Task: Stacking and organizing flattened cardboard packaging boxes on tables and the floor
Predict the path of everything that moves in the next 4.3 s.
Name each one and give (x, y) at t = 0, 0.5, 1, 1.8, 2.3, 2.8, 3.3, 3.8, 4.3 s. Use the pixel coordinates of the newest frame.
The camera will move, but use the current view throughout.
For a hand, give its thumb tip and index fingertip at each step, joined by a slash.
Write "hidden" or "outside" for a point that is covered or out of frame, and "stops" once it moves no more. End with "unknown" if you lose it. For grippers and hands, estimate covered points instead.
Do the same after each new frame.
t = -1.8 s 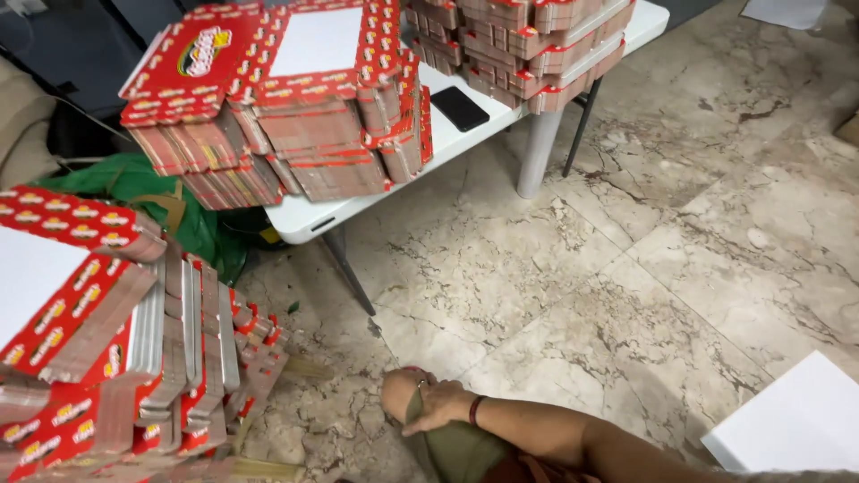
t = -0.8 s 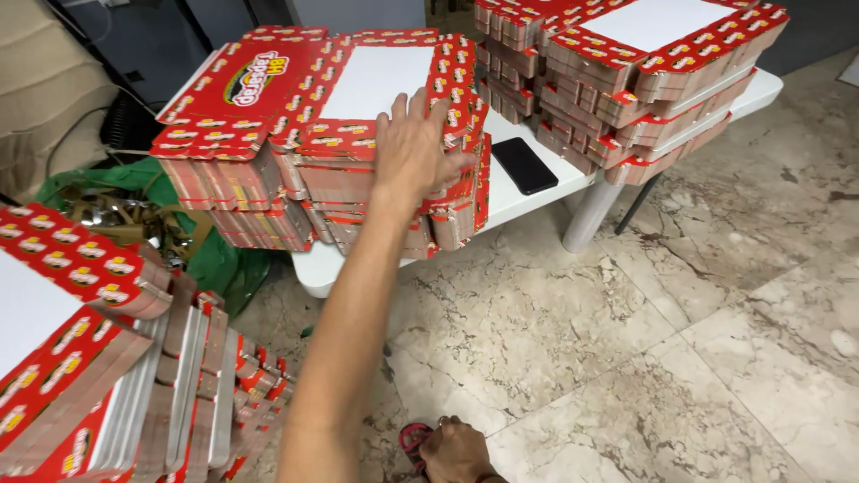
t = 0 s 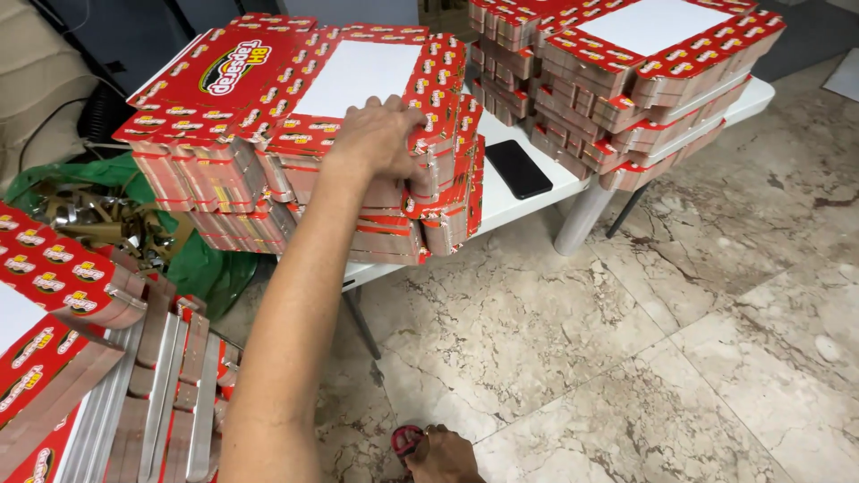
bundle of flattened red cardboard boxes: (295, 75) (295, 75) (295, 75) (295, 75) (295, 81) (372, 73) (308, 176) (323, 167) (326, 252)
left hand: (432, 183)/(423, 120) (431, 165)/(423, 120) (428, 144)/(433, 139) (429, 167)/(443, 152) (412, 148)/(443, 107) (346, 105)/(352, 97) (367, 326)/(394, 285) (460, 373)/(417, 314) (366, 405)/(302, 400)
right hand: (407, 455)/(425, 449) (417, 456)/(425, 453) (412, 448)/(425, 453) (422, 450)/(432, 451) (423, 447)/(431, 451) (415, 461)/(428, 460) (441, 375)/(418, 366) (469, 208)/(464, 188) (482, 395)/(443, 350)

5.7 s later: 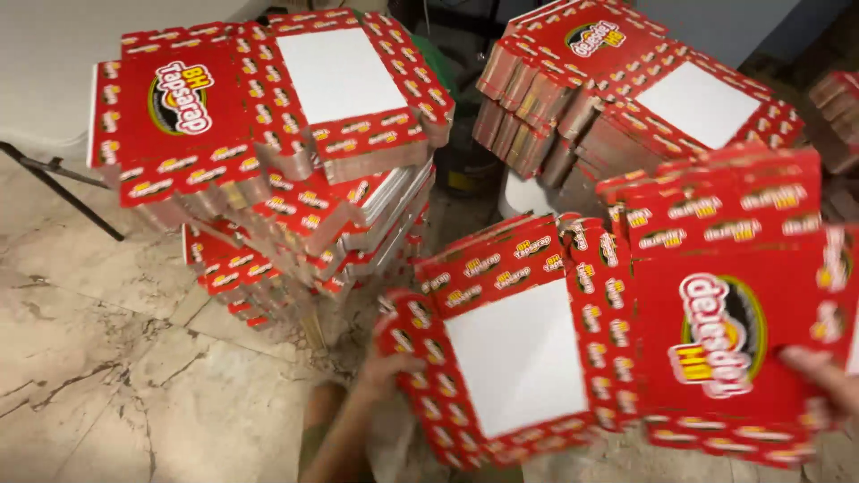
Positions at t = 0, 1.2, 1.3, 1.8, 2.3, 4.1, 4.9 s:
bundle of flattened red cardboard boxes: (607, 329) outside (394, 467) (386, 459) outside outside outside
left hand: (420, 363)/(407, 322) outside/(155, 457) outside/(172, 461) outside outside outside/(24, 450) outside
right hand: (772, 370)/(790, 352) outside/(572, 428) outside/(581, 419) (539, 453)/(549, 453) (406, 400)/(431, 408) outside outside

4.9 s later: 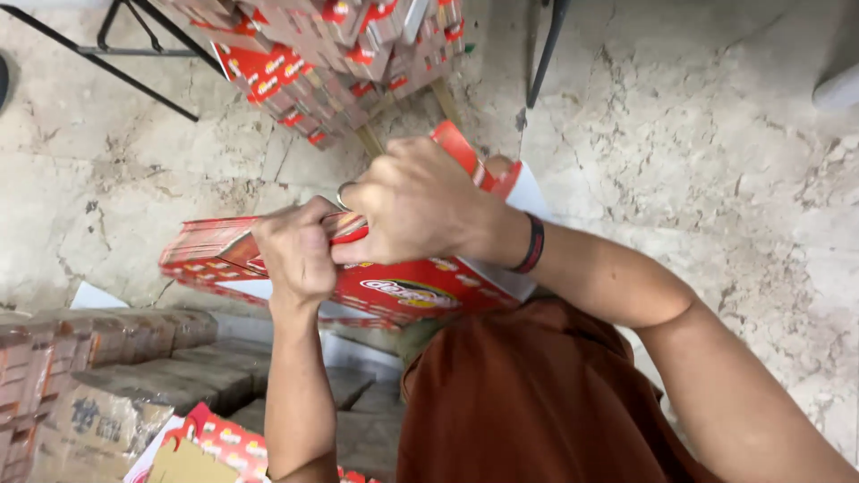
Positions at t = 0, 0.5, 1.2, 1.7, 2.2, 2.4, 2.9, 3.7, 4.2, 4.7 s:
bundle of flattened red cardboard boxes: (349, 275) (359, 262) (380, 254) (378, 271) (374, 288) (373, 289) (374, 290) (374, 270) (366, 274) (364, 275)
left hand: (316, 233)/(345, 239) (310, 179)/(313, 219) (305, 149)/(322, 194) (262, 185)/(294, 221) (226, 216)/(273, 248) (224, 223)/(274, 252) (227, 233)/(278, 260) (228, 230)/(269, 257) (215, 233)/(258, 262) (218, 232)/(262, 260)
right hand: (337, 258)/(378, 218) (325, 215)/(372, 191) (526, 217)/(499, 144) (501, 272)/(493, 259) (488, 286)/(490, 283) (488, 285)/(490, 282) (496, 281)/(464, 240) (486, 254)/(462, 241) (473, 290)/(454, 255) (472, 253)/(449, 224)

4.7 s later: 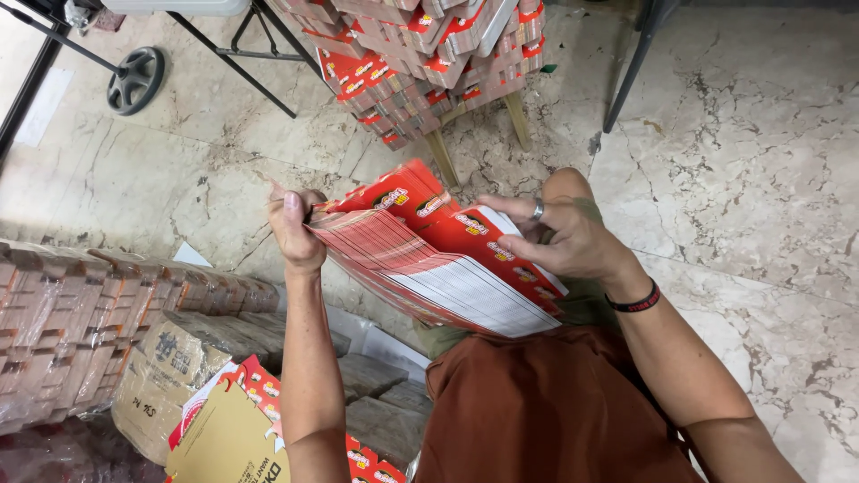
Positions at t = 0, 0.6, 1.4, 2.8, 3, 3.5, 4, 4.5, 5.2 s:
bundle of flattened red cardboard boxes: (405, 252) (409, 252) (410, 251) (410, 255) (408, 252) (395, 259) (388, 259) (395, 265) (394, 256)
left hand: (292, 196)/(323, 228) (300, 195)/(330, 226) (301, 194)/(329, 226) (308, 188)/(336, 219) (311, 185)/(340, 216) (317, 182)/(339, 218) (310, 185)/(330, 224) (316, 186)/(335, 223) (315, 185)/(337, 220)
right hand: (508, 247)/(489, 215) (509, 281)/(483, 231) (501, 268)/(480, 228) (504, 245)/(489, 220) (502, 262)/(475, 229) (486, 287)/(473, 218) (493, 282)/(478, 219) (493, 240)/(478, 227) (487, 290)/(470, 228)

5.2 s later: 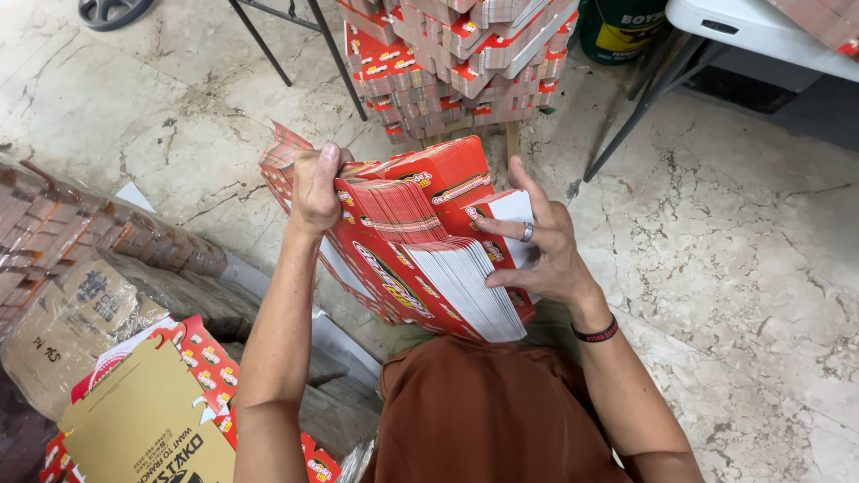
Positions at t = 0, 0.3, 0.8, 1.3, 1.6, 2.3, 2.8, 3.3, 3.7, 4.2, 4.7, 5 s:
left hand: (332, 148)/(341, 189) (333, 147)/(344, 187) (338, 141)/(348, 185) (343, 142)/(349, 186) (344, 142)/(351, 186) (352, 142)/(354, 188) (355, 146)/(355, 189) (357, 145)/(356, 190) (359, 145)/(359, 191) (367, 146)/(363, 192) stops
right hand: (482, 289)/(480, 226) (485, 277)/(483, 224) (485, 277)/(479, 219) (479, 281)/(484, 217) (484, 256)/(484, 220) (475, 284)/(480, 223) (482, 268)/(485, 225) (475, 293)/(474, 227) (477, 289)/(479, 229) (485, 252)/(479, 241) (472, 291)/(476, 237) (476, 290)/(478, 240)

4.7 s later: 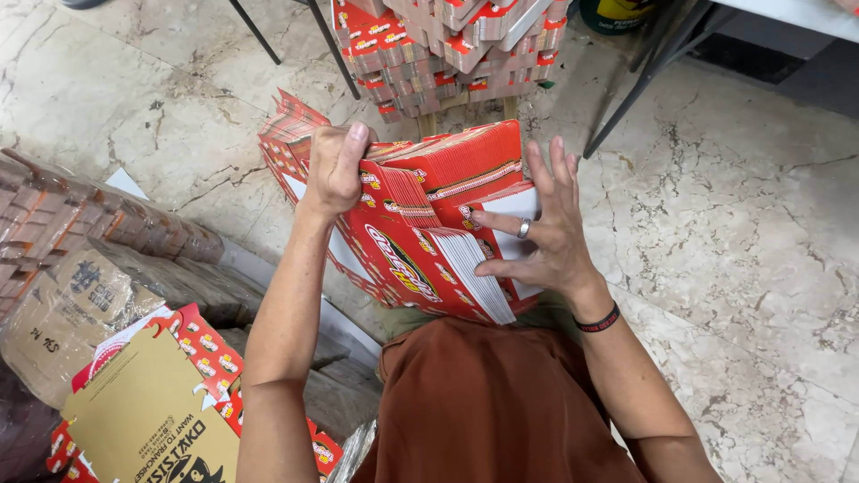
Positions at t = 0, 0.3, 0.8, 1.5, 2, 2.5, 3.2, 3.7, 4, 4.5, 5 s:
bundle of flattened red cardboard boxes: (403, 221) (401, 221) (401, 222) (399, 222) (401, 221) (401, 226) (400, 217) (424, 217) (445, 218) (455, 195) (477, 191)
left hand: (360, 124)/(358, 172) (357, 127)/(359, 174) (357, 126)/(359, 171) (358, 128)/(356, 174) (361, 127)/(360, 172) (365, 127)/(360, 174) (377, 125)/(365, 174) (567, 198)/(507, 194) (655, 230)/(579, 183) (303, 168)/(234, 79) (367, 153)/(368, 155)
right hand: (472, 273)/(475, 217) (476, 272)/(477, 219) (480, 246)/(480, 219) (463, 274)/(467, 224) (468, 268)/(470, 222) (481, 244)/(474, 236) (475, 251)/(494, 220) (583, 254)/(706, 203) (604, 267)/(752, 213) (603, 248)/(696, 219) (589, 163)/(656, 148)

